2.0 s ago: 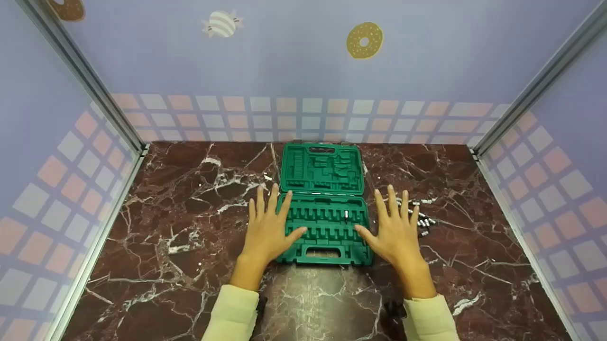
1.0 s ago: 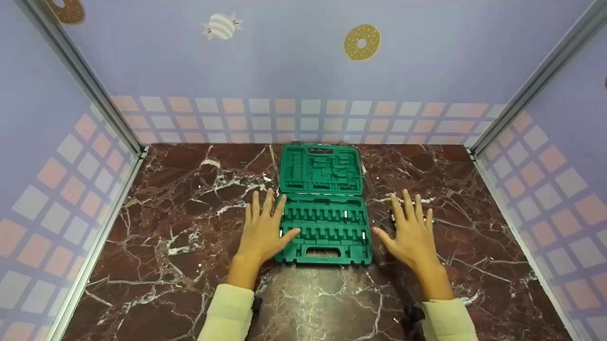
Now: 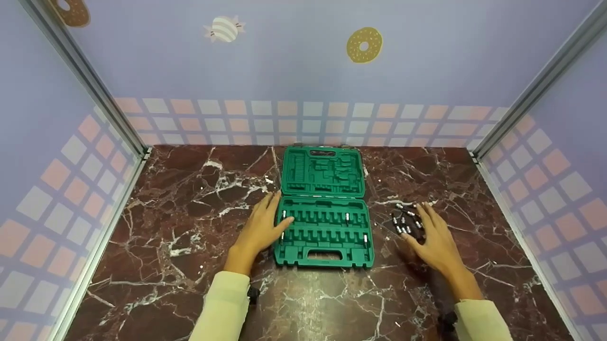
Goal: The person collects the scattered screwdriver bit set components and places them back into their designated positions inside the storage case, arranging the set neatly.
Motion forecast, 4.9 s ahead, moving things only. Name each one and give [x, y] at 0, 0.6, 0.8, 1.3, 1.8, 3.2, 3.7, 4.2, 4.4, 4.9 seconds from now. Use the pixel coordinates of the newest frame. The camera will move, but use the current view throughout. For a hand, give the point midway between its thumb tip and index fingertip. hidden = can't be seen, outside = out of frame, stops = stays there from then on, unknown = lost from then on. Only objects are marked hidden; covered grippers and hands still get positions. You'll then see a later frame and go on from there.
right hand: [406, 215] [420, 215] [425, 215] [431, 216] [431, 216] [428, 217] [429, 218] stops

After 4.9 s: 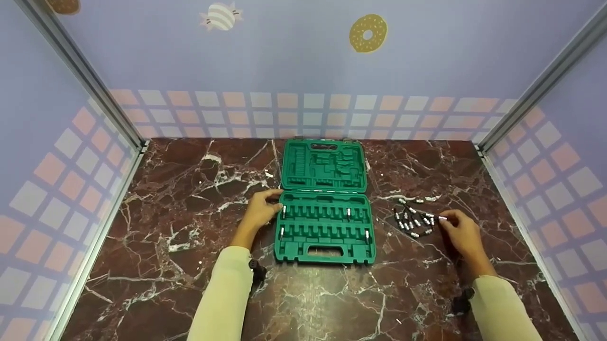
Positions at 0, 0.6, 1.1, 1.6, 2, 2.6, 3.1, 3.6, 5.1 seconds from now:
silver and black bit socket: [441, 218] [441, 216] [439, 212] [438, 209] [437, 204] [438, 203] [436, 202] [424, 201] [379, 211]
right hand: [437, 213] [436, 210] [434, 207] [435, 203] [434, 198] [437, 196] [433, 196] [420, 195] [374, 204]

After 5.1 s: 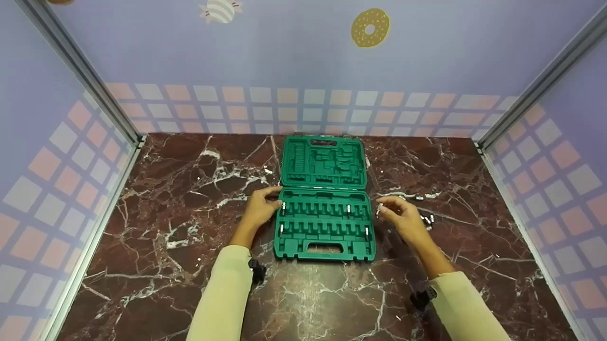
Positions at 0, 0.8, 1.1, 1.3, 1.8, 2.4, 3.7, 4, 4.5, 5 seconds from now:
silver and black bit socket: [379, 208] [358, 211] [349, 212] [344, 213] [328, 219] [315, 222] [291, 226] stops
right hand: [374, 201] [354, 204] [344, 205] [339, 205] [324, 212] [311, 216] [288, 219] stops

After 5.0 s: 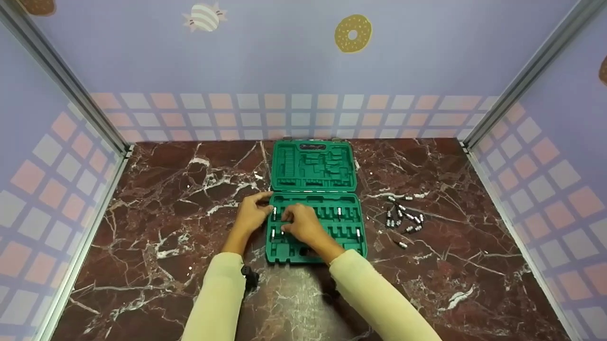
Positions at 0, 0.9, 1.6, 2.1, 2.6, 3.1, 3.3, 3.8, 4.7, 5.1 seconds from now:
right hand: [278, 221] [290, 219] [319, 217] [347, 218] [369, 221] [389, 225] [391, 228] [396, 237] stops

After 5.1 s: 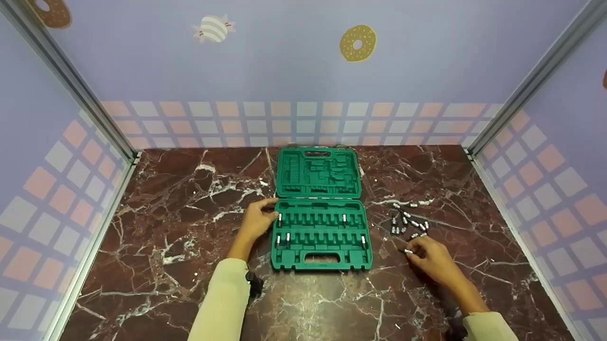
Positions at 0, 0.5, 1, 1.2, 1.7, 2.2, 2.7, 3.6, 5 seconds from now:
silver and black bit socket: [407, 251] [399, 246] [387, 240] [381, 238] [361, 235] [343, 234] [323, 234] [300, 235] [297, 237]
right hand: [404, 248] [395, 244] [382, 238] [376, 235] [357, 233] [339, 231] [320, 230] [296, 230] [292, 228]

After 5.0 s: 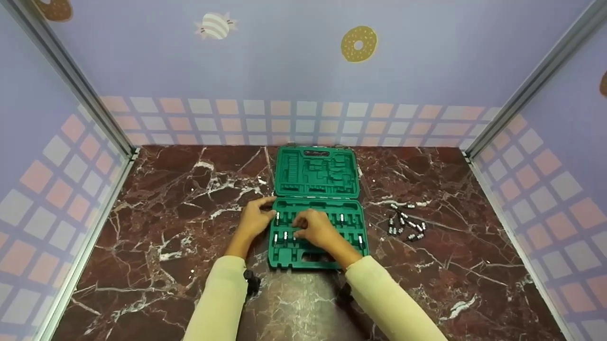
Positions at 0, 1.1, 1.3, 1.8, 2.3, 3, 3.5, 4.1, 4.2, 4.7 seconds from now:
right hand: [290, 227] [294, 224] [298, 222] [319, 220] [352, 213] [391, 212] [412, 213] [423, 217] stops

